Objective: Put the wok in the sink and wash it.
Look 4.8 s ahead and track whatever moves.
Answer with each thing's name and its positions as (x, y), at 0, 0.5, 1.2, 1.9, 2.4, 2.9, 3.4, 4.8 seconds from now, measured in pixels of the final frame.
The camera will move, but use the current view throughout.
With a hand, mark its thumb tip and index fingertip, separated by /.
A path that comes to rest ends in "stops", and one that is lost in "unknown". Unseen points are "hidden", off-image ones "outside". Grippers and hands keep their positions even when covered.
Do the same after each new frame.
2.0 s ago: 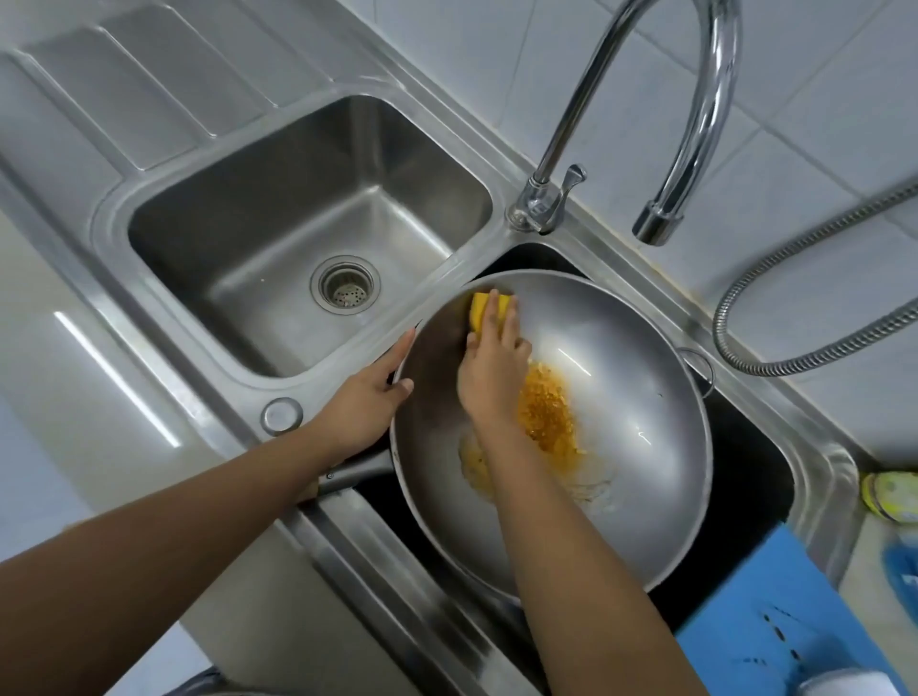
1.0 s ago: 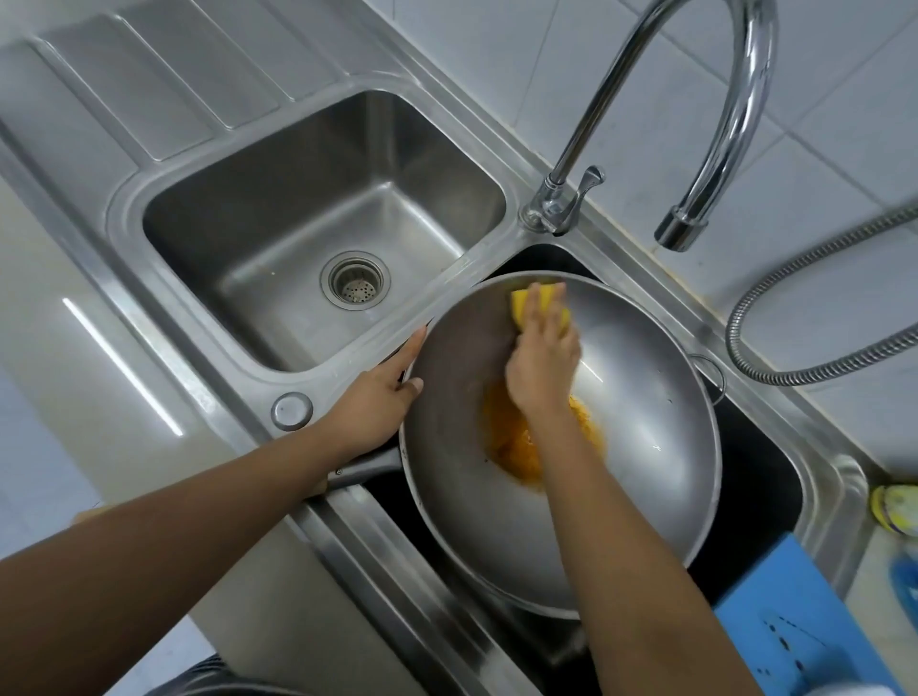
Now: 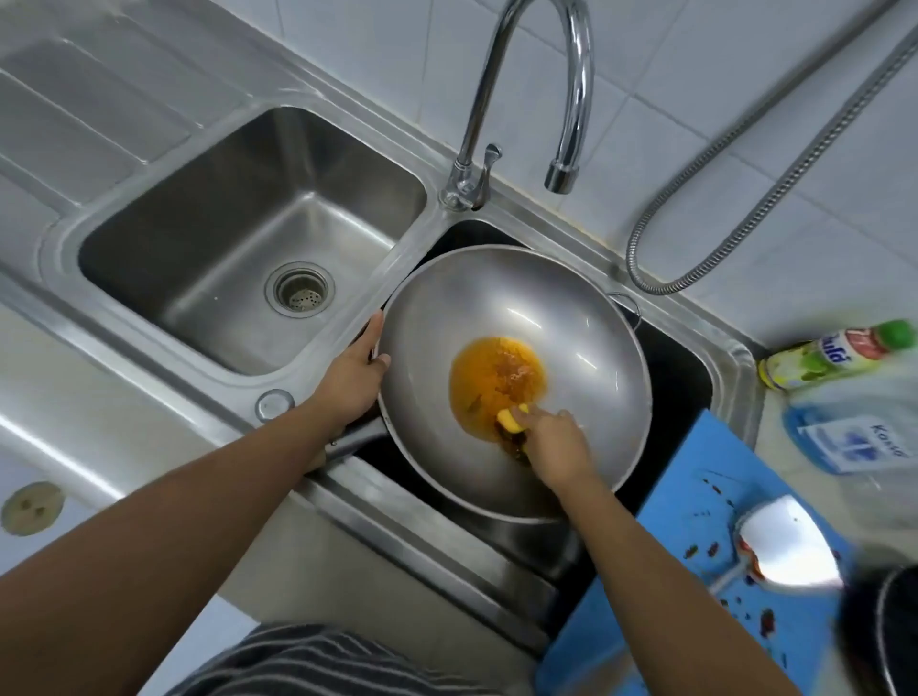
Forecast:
yellow sponge: (514, 420) (469, 372) (449, 293) (419, 360) (435, 439) (430, 442) (425, 446) (625, 398)
right hand: (531, 427)/(508, 404) (480, 390)/(470, 357) (436, 313)/(451, 274) (412, 377)/(416, 342) (432, 442)/(435, 447) (451, 466)/(468, 505) (430, 456)/(426, 451) (621, 441)/(615, 399)

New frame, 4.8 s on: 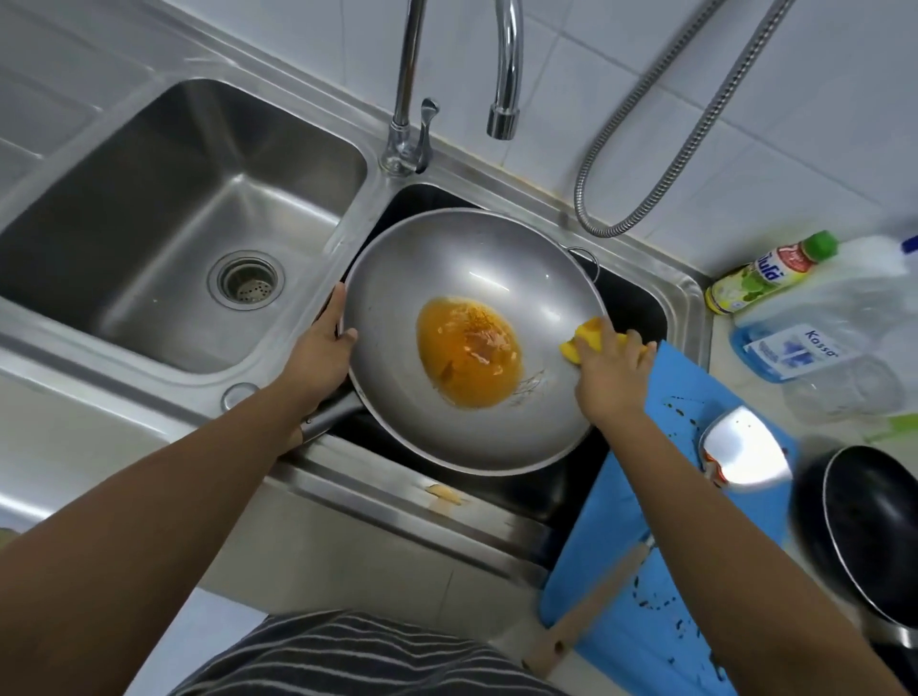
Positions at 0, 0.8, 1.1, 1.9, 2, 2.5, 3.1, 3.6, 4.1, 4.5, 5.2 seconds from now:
steel wok with wooden handle: (478, 342) (483, 347) (483, 346) (487, 341) (486, 342) (487, 344) (482, 344) (483, 343) (483, 344) (483, 343) (453, 363)
yellow sponge: (588, 342) (418, 426) (516, 377) (424, 239) (472, 231) (466, 213) (562, 321) (438, 375) (464, 372) (431, 397) (442, 457)
right hand: (589, 382)/(579, 344) (424, 441)/(416, 417) (509, 408)/(522, 361) (410, 264)/(433, 223) (450, 250)/(485, 221) (454, 243)/(471, 194) (548, 355)/(562, 311) (441, 402)/(432, 360) (470, 398)/(460, 357) (432, 413)/(428, 382) (455, 461)/(440, 453)

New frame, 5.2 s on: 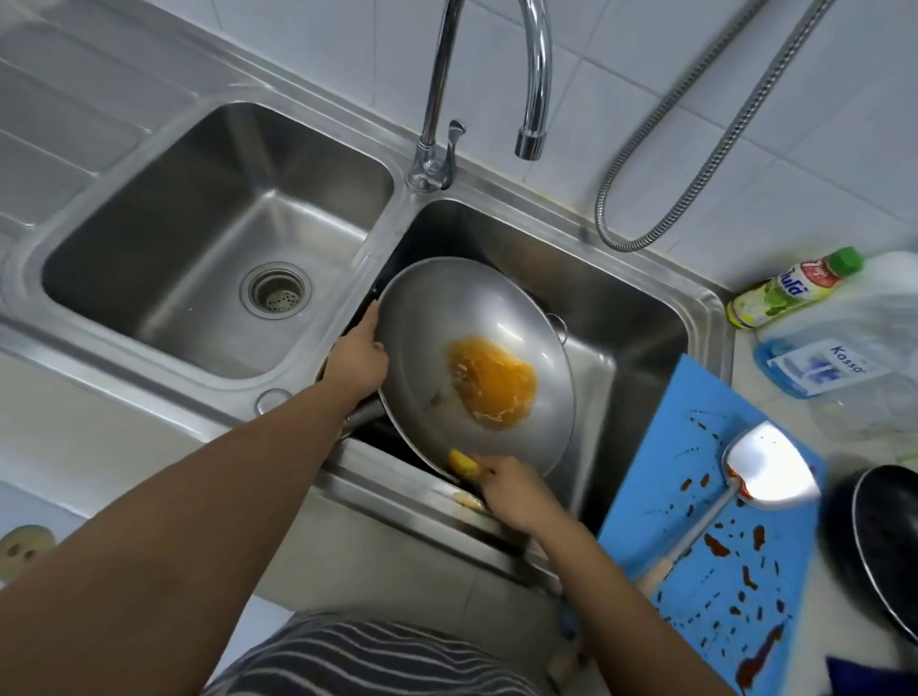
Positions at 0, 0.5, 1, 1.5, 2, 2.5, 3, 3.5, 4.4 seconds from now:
steel wok with wooden handle: (476, 373) (488, 373) (507, 367) (535, 338) (545, 331) (546, 331) (545, 333) (551, 384) (646, 306)
yellow sponge: (465, 465) (441, 453) (531, 405) (629, 353) (720, 337) (747, 365) stops
left hand: (378, 340)/(376, 290) (382, 339)/(377, 295) (379, 357)/(368, 308) (410, 342)/(392, 295) (431, 343)/(429, 296) (431, 347)/(421, 298) (413, 355)/(401, 311) (402, 392)/(408, 355) (458, 388)/(463, 353)
right hand: (477, 469)/(461, 462) (463, 467)/(441, 444) (492, 434)/(503, 466) (652, 348)/(631, 378) (743, 354)/(735, 339) (712, 362)/(744, 341) (570, 429)/(612, 410) (560, 498)/(599, 475) (718, 466)/(790, 394)

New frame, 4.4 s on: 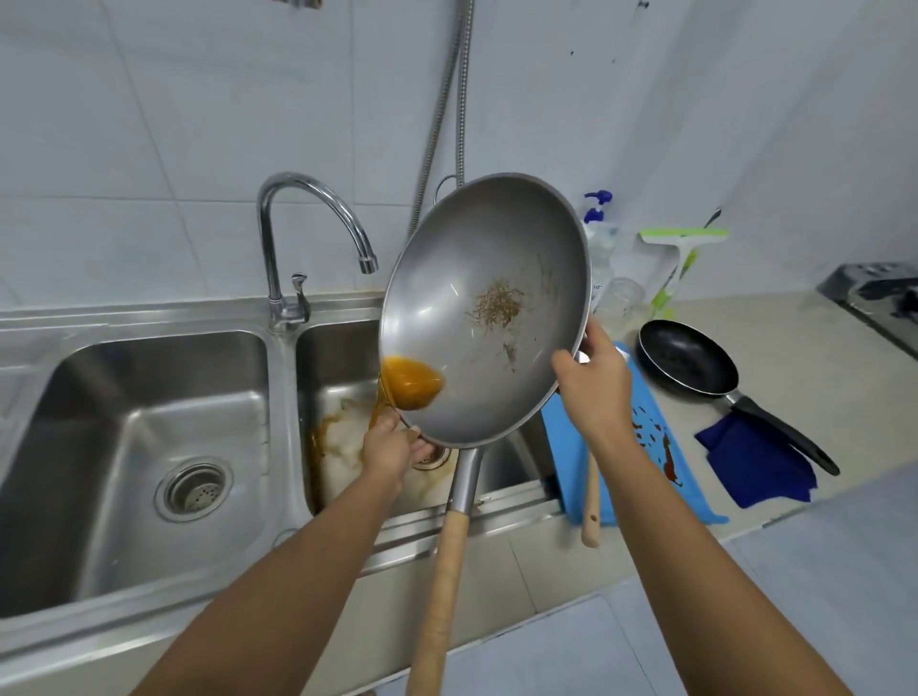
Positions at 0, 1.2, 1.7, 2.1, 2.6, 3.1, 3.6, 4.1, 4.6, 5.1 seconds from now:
steel wok with wooden handle: (485, 311) (447, 372) (416, 379) (417, 384) (417, 388) stops
chrome faucet lever: (300, 288) (300, 288) (300, 288) (299, 302) (298, 319) (300, 330) stops
left hand: (414, 433)/(399, 414) (362, 452)/(355, 441) (337, 398)/(324, 372) (319, 305)/(304, 264) (303, 374)/(297, 330) (310, 393)/(303, 349) stops
right hand: (563, 355)/(564, 308) (535, 395)/(529, 390) (499, 401)/(498, 393) (500, 406)/(497, 402) (500, 407)/(497, 405) (503, 413)/(498, 412) (502, 416)/(498, 416) (500, 417)/(519, 406) stops

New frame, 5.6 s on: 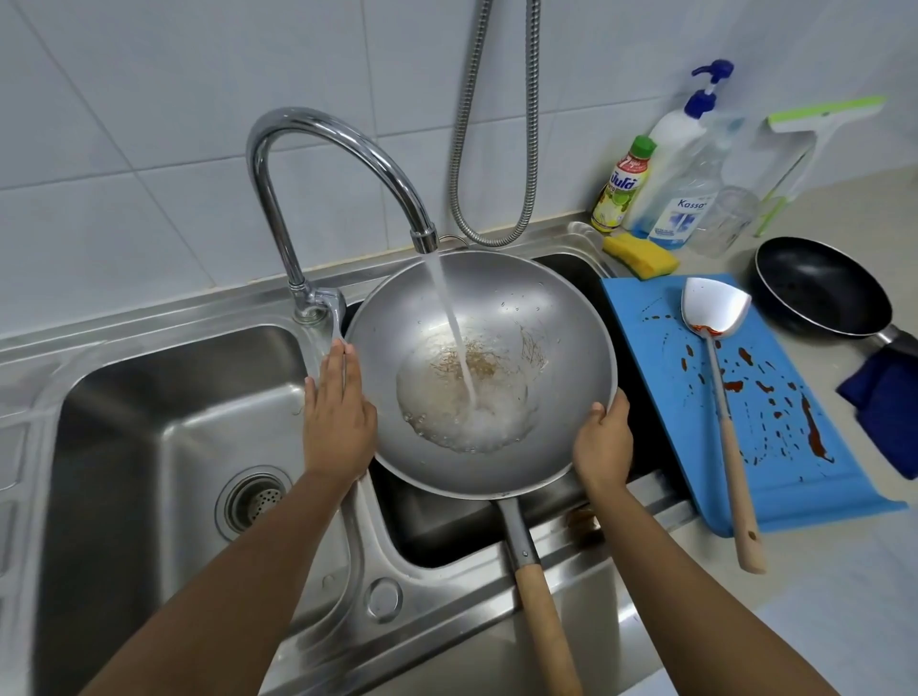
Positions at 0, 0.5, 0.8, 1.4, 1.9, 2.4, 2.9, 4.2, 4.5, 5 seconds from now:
chrome faucet lever: (336, 317) (338, 321) (336, 318) (325, 267) stops
left hand: (356, 401)/(345, 349) (397, 388)/(338, 354) (410, 361)/(336, 342) (408, 356)/(380, 312) (517, 460)/(513, 419) (440, 372)/(431, 331) (505, 361)/(494, 322) (521, 467)/(530, 431) (449, 392)/(439, 348) (494, 421)/(481, 383)

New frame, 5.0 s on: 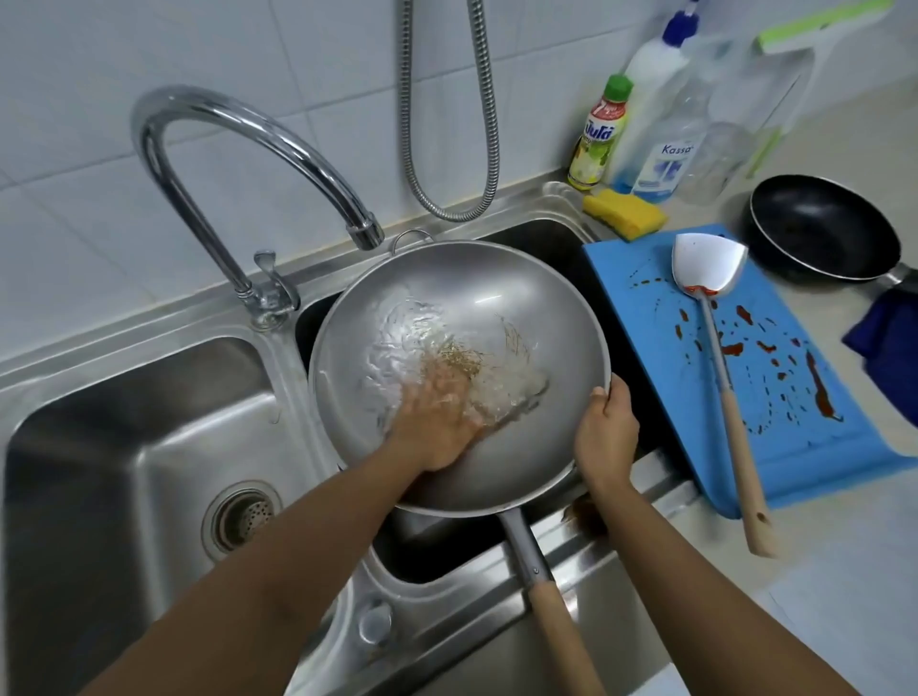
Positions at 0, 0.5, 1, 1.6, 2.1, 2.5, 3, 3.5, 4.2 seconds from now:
steel wok with wooden handle: (460, 377) (460, 377) (463, 377) (467, 387) (472, 369) (522, 359) (480, 404) (481, 370) (553, 270)
left hand: (481, 412)/(465, 372) (413, 393)/(396, 353) (364, 386)/(350, 330) (325, 402)/(330, 407) (316, 375)/(320, 374) (358, 401)/(360, 392) (312, 424)/(314, 425) (306, 361)/(311, 367) (416, 397)/(421, 355)
right hand: (603, 385)/(594, 374) (603, 386)/(599, 373) (601, 388)/(597, 375) (595, 399)/(597, 383) (605, 394)/(608, 379) (679, 365)/(678, 345) (631, 394)/(622, 388) (628, 396)/(625, 385) (769, 248)/(755, 216)

